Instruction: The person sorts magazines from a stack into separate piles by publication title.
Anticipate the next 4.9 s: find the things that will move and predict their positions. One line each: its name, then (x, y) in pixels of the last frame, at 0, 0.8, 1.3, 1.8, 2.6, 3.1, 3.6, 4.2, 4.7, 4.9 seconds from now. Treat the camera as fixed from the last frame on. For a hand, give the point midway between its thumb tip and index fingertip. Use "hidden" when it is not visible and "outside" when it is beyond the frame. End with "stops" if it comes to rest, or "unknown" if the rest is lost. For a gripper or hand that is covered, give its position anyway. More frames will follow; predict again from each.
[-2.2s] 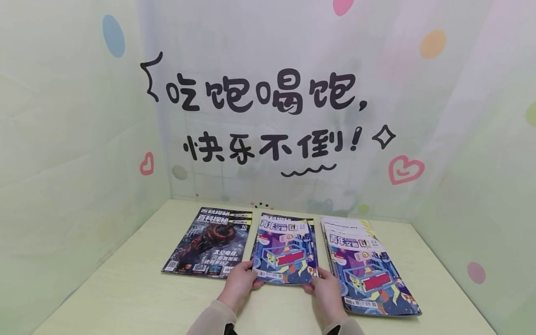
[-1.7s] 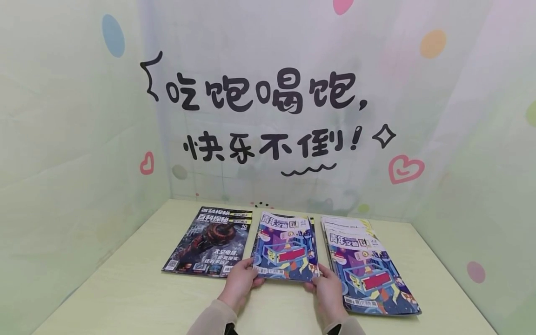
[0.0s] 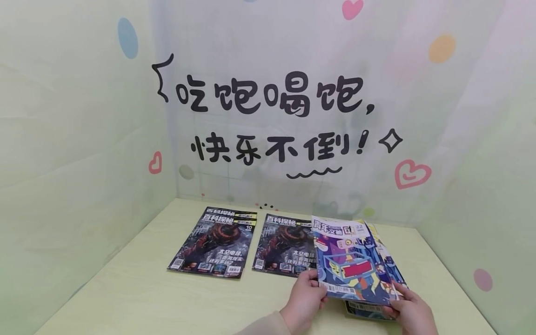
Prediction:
colorful purple illustrated magazine: (352, 258) (378, 273) (382, 277) stops
left hand: (314, 279) (348, 291) (353, 302) (345, 293) (281, 253) (262, 253) (256, 256) (252, 258) (249, 257) (247, 258)
right hand: (383, 291) (419, 308) unknown

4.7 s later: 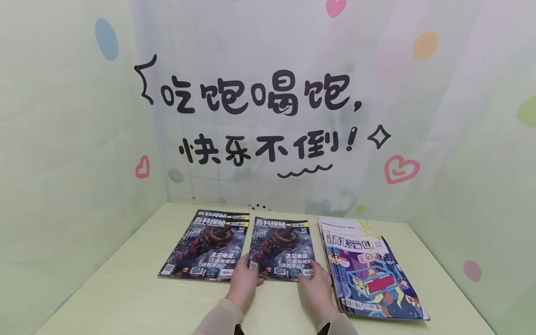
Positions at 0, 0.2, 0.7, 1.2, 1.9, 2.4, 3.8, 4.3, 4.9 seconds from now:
dark sci-fi cover magazine: (281, 247) (281, 246) (279, 246) (280, 247) (281, 248) (281, 245) (237, 244) (218, 251) (207, 255)
left hand: (242, 260) (240, 260) (239, 263) (239, 262) (239, 261) (239, 260) (189, 262) (169, 268) (157, 268)
right hand: (298, 266) (299, 264) (301, 261) (304, 267) (306, 270) (306, 268) (259, 268) (240, 269) (222, 273)

